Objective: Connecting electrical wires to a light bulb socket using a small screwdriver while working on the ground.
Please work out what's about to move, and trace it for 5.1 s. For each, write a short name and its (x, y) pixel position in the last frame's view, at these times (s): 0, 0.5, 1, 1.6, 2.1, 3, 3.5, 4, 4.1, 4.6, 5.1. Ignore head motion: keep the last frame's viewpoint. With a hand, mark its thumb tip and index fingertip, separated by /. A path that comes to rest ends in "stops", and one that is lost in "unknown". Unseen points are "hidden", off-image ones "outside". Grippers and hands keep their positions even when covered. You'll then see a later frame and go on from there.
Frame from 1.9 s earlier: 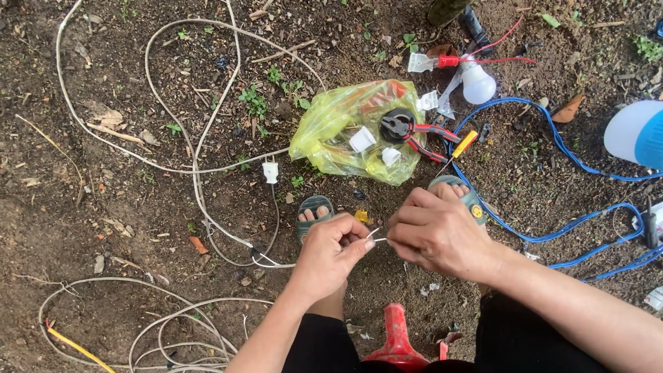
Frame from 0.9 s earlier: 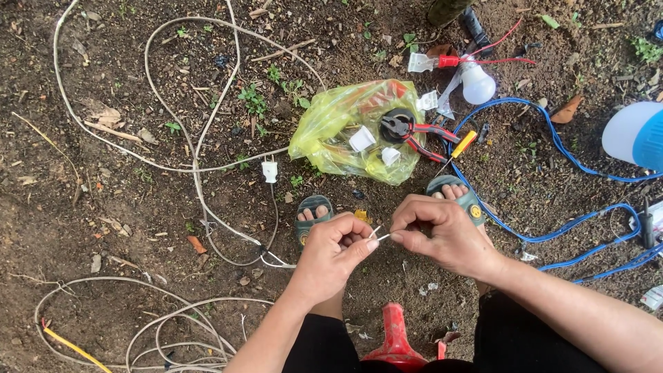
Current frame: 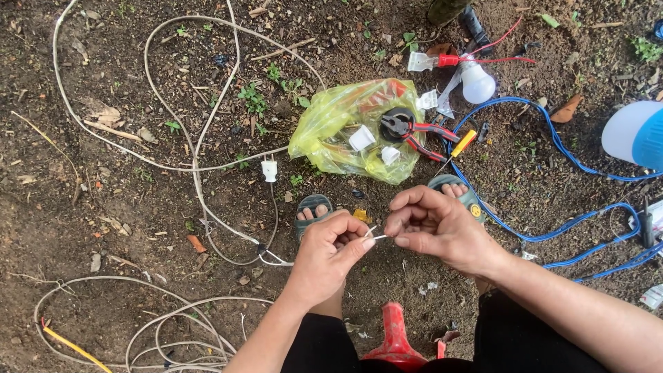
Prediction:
white electrical cable: (255, 241) (255, 240) (259, 240) (280, 248) (261, 242) (260, 244) (242, 243) (249, 242) (247, 240) (232, 240) (233, 240)
left hand: (373, 239)/(372, 242) (377, 236)/(377, 240) (383, 239)/(377, 242) (391, 251)/(387, 252) (392, 255)/(386, 257) (378, 243)/(375, 243) (369, 248)/(367, 251) (374, 253)/(367, 258) (376, 256)/(368, 260) (377, 255)/(374, 261) (377, 255)/(374, 262)
right hand: (397, 242)/(391, 205) (398, 234)/(394, 204) (399, 236)/(398, 206) (410, 241)/(401, 231) (410, 249)/(407, 258) (411, 226)/(416, 217) (414, 233)/(414, 231) (397, 252)/(388, 237) (390, 253)/(399, 250) (404, 253)/(404, 244) (394, 258)/(392, 251)

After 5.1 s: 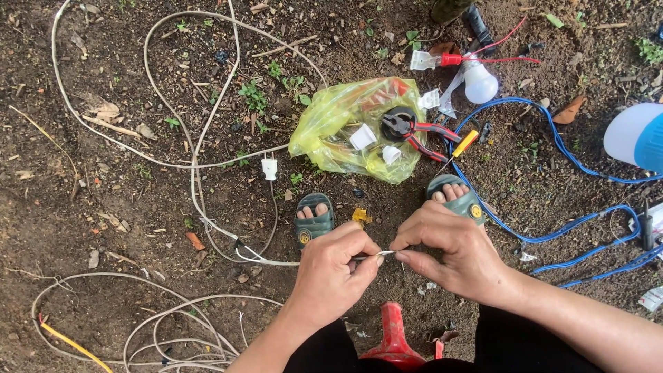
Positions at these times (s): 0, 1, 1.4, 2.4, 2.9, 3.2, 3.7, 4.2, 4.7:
white electrical cable: (233, 238) (272, 239) (281, 243) (279, 240) (249, 241) (239, 238) (237, 246) (255, 237) (267, 234)
white socket cap: (391, 154) (391, 154) (391, 154) (391, 154) (391, 154) (391, 154) (391, 154) (391, 154) (399, 175)
left hand: (378, 255)/(375, 262) (393, 264)/(385, 278) (396, 270)/(388, 285) (401, 272)/(395, 280) (392, 259)/(383, 269) (393, 259)/(380, 269) (366, 247)/(367, 254) (382, 245)/(392, 246) (407, 255)/(412, 255)
right hand: (395, 258)/(393, 251) (399, 258)/(399, 252) (410, 265)/(406, 258) (421, 256)/(424, 265) (421, 233)/(409, 200) (396, 267)/(396, 257) (453, 166)/(446, 181) (409, 176)/(410, 163) (418, 164)/(406, 155)

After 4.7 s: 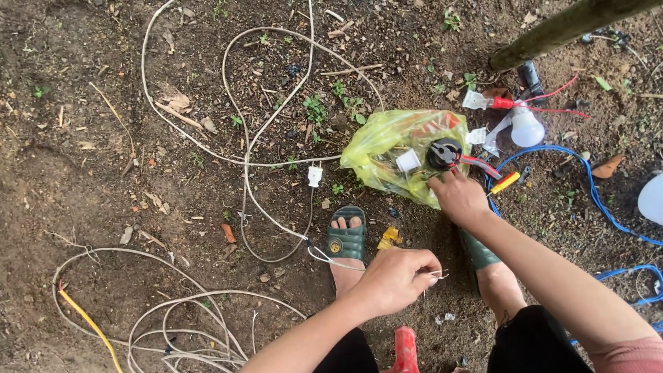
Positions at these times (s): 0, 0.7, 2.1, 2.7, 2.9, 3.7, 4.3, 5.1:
white electrical cable: (301, 236) (288, 239) (278, 233) (290, 231) (297, 230) (300, 227) (289, 240) (289, 238)
white socket cap: (441, 198) (449, 225) (442, 244) (435, 251) (435, 247) (408, 247) (329, 254) (325, 254)
white cylindrical bulb socket body: (408, 161) (408, 161) (408, 161) (408, 161) (408, 161) (408, 161) (408, 161) (406, 176)
left hand: (435, 276)/(439, 277) (400, 236)/(411, 224) (414, 256)/(421, 211) (425, 276)/(431, 216) (432, 277)/(432, 225) (407, 271)/(403, 238) (393, 239)/(397, 240) (383, 235)/(388, 235)
right hand: (444, 193)/(433, 183) (437, 221)/(429, 211) (436, 238)/(422, 205) (437, 248)/(431, 235) (439, 249)/(445, 241) (440, 247)/(440, 247) (423, 226)/(421, 225) (404, 184)/(400, 168)

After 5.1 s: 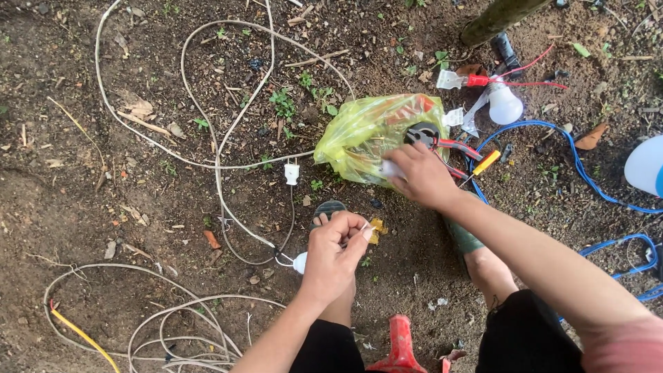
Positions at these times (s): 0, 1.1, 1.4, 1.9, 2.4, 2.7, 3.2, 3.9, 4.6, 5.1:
white electrical cable: (269, 245) (282, 240) (284, 240) (259, 230) (275, 233) (277, 234) (279, 231) (281, 227) (276, 234) (272, 236)
white socket cap: (300, 263) (311, 262) (313, 264) (296, 246) (309, 254) (311, 256) (314, 250) (317, 249) (309, 258) (306, 255)
white cylindrical bulb socket body: (391, 168) (421, 174) stops
left hand: (367, 233)/(372, 233) (389, 242)/(393, 247) (393, 248)/(393, 256) (402, 254)/(399, 257) (401, 254)/(402, 254) (404, 256)/(402, 256) (407, 253)/(403, 255) (413, 261)/(405, 261) (407, 261)/(404, 262) (399, 250)/(397, 255)
right hand: (390, 175)/(386, 159) (403, 244)/(403, 228) (423, 256)/(406, 248) (411, 256)/(411, 224) (417, 262)/(429, 247) (423, 261)/(416, 255) (427, 268)/(426, 237) (420, 269)/(429, 279) (424, 247)/(426, 254) (423, 232)/(429, 247)

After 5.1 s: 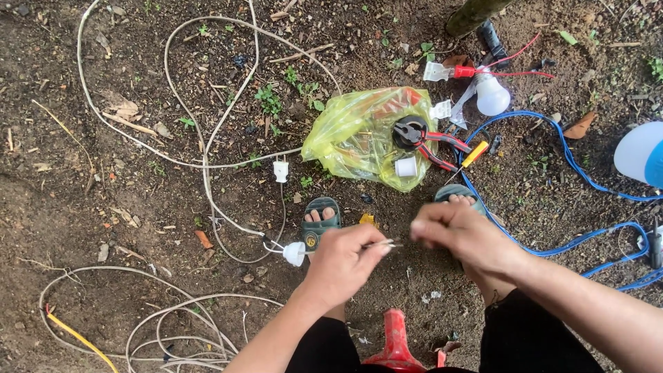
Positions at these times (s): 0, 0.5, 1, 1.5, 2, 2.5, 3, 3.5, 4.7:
white electrical cable: (259, 234) (267, 232) (266, 231) (268, 233) (271, 228) (282, 222) stops
white socket cap: (294, 253) (299, 251) (298, 250) (301, 253) (302, 246) (315, 238) stops
white cylindrical bulb socket body: (405, 167) (400, 167) (408, 185) (397, 221) (392, 230) (394, 233) (390, 235) stops
left hand: (386, 245)/(385, 249) (376, 234)/(379, 235) (375, 234)/(380, 236) (379, 234)/(382, 236) (385, 234)/(376, 229) (401, 259)/(377, 229) (396, 256)/(388, 223) stops
right hand: (411, 226)/(418, 241) (409, 182)/(405, 165) (410, 201)/(407, 171) (403, 240)/(398, 203) (399, 251)/(393, 215) (406, 254)/(400, 218) (416, 236)/(408, 222) (415, 232)/(408, 219) (419, 240)/(421, 234)

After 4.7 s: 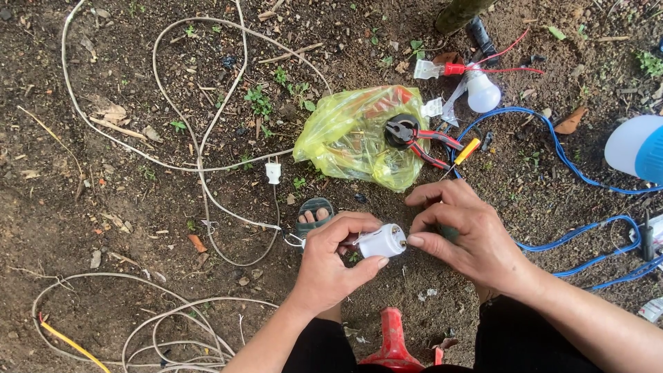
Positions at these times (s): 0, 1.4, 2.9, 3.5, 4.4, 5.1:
white electrical cable: (275, 227) (268, 229) (274, 228) (275, 227) (249, 231) (228, 230)
white socket cap: (304, 243) (300, 248) (306, 247) (306, 245) (283, 258) (260, 263)
white cylindrical bulb socket body: (382, 242) (392, 243) (389, 251) (390, 249) (395, 240) (393, 244)
left hand: (386, 260)/(380, 229) (378, 251)/(375, 231) (394, 270)/(386, 238) (395, 270)/(386, 237) (378, 254)/(377, 245) (383, 251)/(383, 251)
right hand: (411, 241)/(412, 235) (403, 263)/(392, 226) (417, 242)/(410, 232) (423, 246)/(409, 211) (398, 262)/(393, 221) (393, 264)/(388, 226)

